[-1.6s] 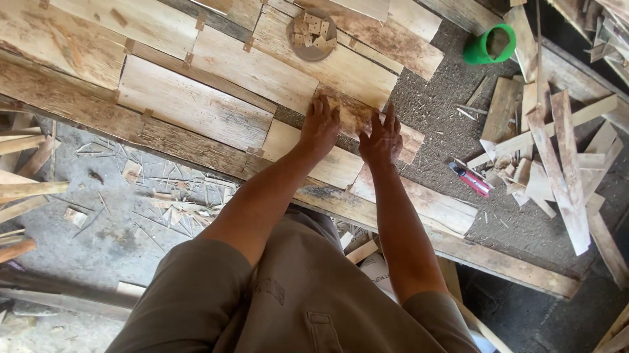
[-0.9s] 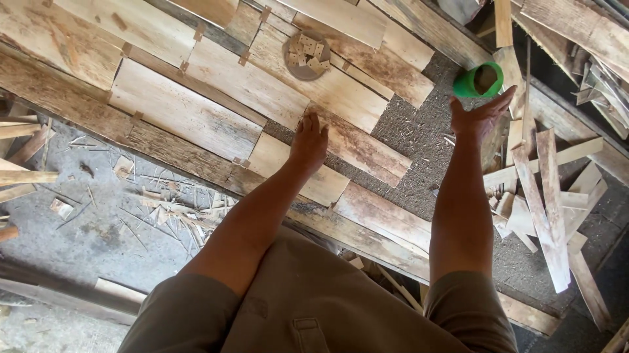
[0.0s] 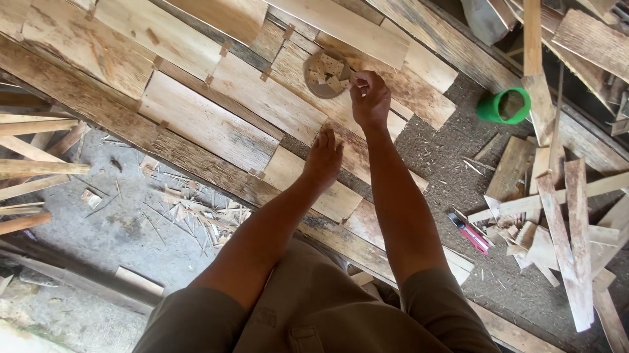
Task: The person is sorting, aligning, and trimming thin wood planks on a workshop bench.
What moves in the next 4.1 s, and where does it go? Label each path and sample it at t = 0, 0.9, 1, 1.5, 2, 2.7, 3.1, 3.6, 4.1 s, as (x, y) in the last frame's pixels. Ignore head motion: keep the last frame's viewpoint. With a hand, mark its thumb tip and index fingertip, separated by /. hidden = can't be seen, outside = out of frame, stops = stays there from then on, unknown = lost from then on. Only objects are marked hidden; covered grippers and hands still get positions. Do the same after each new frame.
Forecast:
small piece of brown tape: (354, 73) (356, 84) (359, 86) (467, 106) (525, 106) (520, 113) (522, 116) (518, 119) (520, 125)
left hand: (337, 153)/(338, 137) (338, 155)/(341, 136) (338, 157)/(341, 137) (335, 157)/(340, 136) (336, 160)/(346, 142) (389, 157)/(380, 147) (520, 121)/(497, 110) (526, 117)/(495, 114) (522, 117)/(490, 115)
right hand: (352, 83)/(355, 75) (368, 81)/(361, 84) (374, 79)/(367, 80) (471, 107)/(475, 110) (532, 110)/(534, 113) (530, 118)/(540, 118) (529, 124)/(547, 126) (527, 127)/(543, 131) (533, 131)/(546, 140)

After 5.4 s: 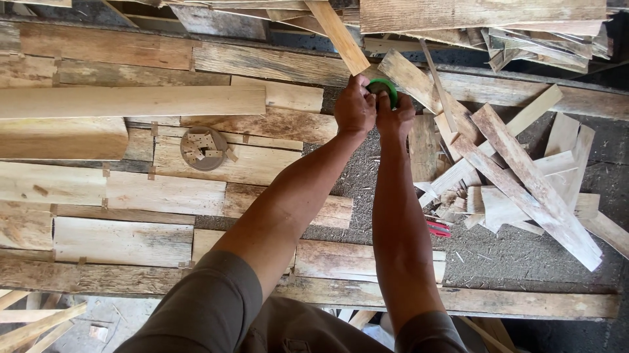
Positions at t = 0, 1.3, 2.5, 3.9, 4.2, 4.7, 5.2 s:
small piece of brown tape: (378, 95) (219, 193) (210, 186) (206, 175) stops
left hand: (372, 94)/(367, 81) (195, 219)/(196, 205) (204, 211)/(192, 189) (203, 211)/(200, 190) stops
right hand: (384, 92)/(389, 97) (222, 202)/(227, 199) (217, 195)/(219, 193) (200, 174)/(204, 171) (198, 175)/(204, 172) (197, 172)/(203, 170) (201, 168)/(216, 167)

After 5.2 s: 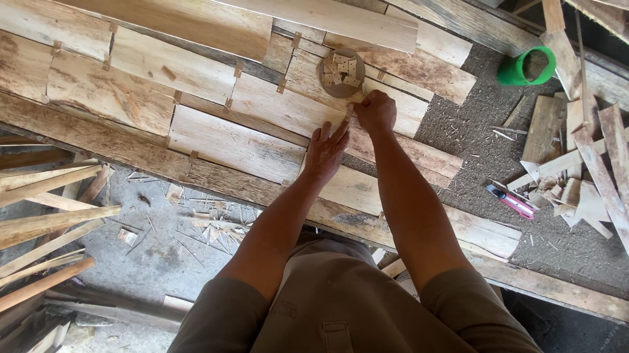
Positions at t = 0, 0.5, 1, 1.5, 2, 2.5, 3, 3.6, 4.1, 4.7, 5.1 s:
long narrow pale wood strip: (578, 157) (578, 157) (578, 157) (578, 157) (578, 157) (578, 157) (578, 157) (578, 157) (618, 143) (617, 159) outside
left hand: (336, 149)/(345, 130) (342, 145)/(346, 128) (342, 146)/(348, 126) (345, 147)/(348, 130) (345, 148)/(350, 142) (352, 150)/(357, 146) (371, 175)/(374, 168) (374, 169)/(375, 166) (380, 178)/(368, 157) (372, 175)/(366, 147) (373, 174)/(367, 147)
right hand: (349, 105)/(364, 109) (348, 115)/(363, 105) (353, 100)/(367, 105) (368, 128)/(371, 127) (401, 153)/(403, 148) (402, 163)/(409, 151) (410, 167)/(416, 154) (544, 166)/(576, 175) (561, 169)/(566, 159) (613, 183)/(594, 166) outside

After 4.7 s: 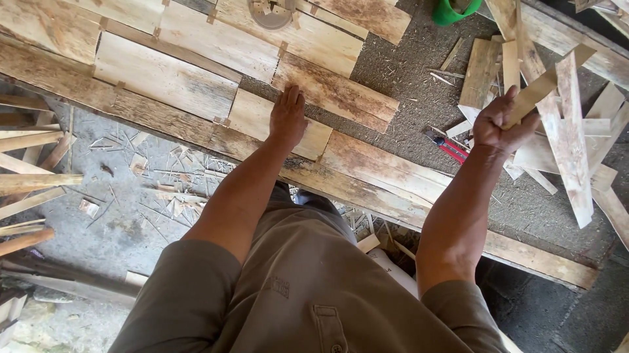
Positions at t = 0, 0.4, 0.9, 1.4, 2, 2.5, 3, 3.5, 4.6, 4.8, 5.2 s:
long narrow pale wood strip: (545, 85) (580, 67) (496, 55) (322, 94) (323, 103) (322, 104) (323, 107) (328, 109) (331, 107) (328, 107) (326, 106)
left hand: (309, 122)/(298, 90) (310, 121)/(299, 91) (306, 119)/(299, 91) (312, 121)/(283, 98) (308, 120)/(285, 95) (308, 123)/(289, 95) (307, 123)/(289, 95) (310, 121)/(284, 105) (306, 125)/(290, 103) stops
right hand: (542, 110)/(519, 90) (575, 91)/(552, 66) (449, 105)/(450, 90) (383, 133)/(379, 114) (373, 133)/(376, 114) (369, 139)/(370, 116) (403, 135)/(406, 130) (403, 138)/(403, 135) (404, 135)/(406, 129) (402, 134)/(404, 127) (398, 133)/(405, 127)

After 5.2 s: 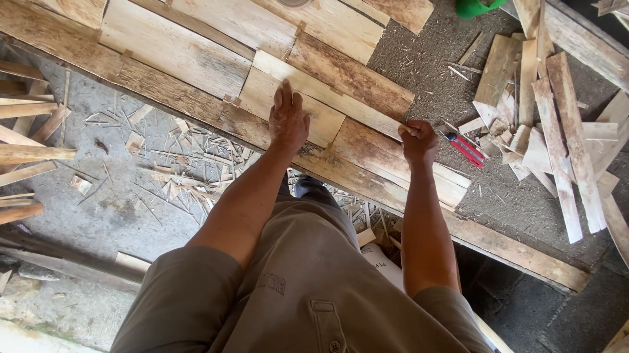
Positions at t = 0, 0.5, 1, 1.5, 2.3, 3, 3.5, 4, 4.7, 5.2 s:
red utility knife: (465, 148) (465, 148) (465, 148) (458, 148) (344, 92) (258, 64) stops
left hand: (308, 116)/(293, 94) (308, 115)/(300, 84) (308, 116)/(300, 84) (307, 117)/(300, 86) (307, 117)/(299, 88) (307, 118)/(294, 89) (308, 115)/(292, 85) stops
right hand: (401, 128)/(407, 123) (400, 128)/(405, 128) (411, 128)/(410, 128) (456, 148)/(461, 142) (351, 94)/(343, 83) (286, 78)/(275, 60) (284, 76)/(274, 62) stops

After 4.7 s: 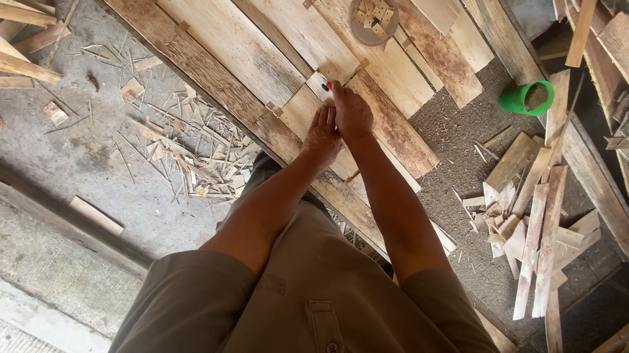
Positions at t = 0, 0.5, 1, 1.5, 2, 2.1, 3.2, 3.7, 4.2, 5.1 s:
red utility knife: (331, 88) (329, 88) (328, 88) (332, 92) (340, 101) (342, 102) (364, 127) (375, 138) (385, 146) (396, 162)
right hand: (337, 101)/(334, 82) (334, 101)/(334, 83) (332, 101)/(333, 86) (340, 105)/(336, 89) (350, 116)/(345, 96) (352, 119)/(346, 101) (374, 143)/(368, 118) (388, 156)/(377, 135) (398, 161)/(387, 137) (412, 177)/(397, 156)

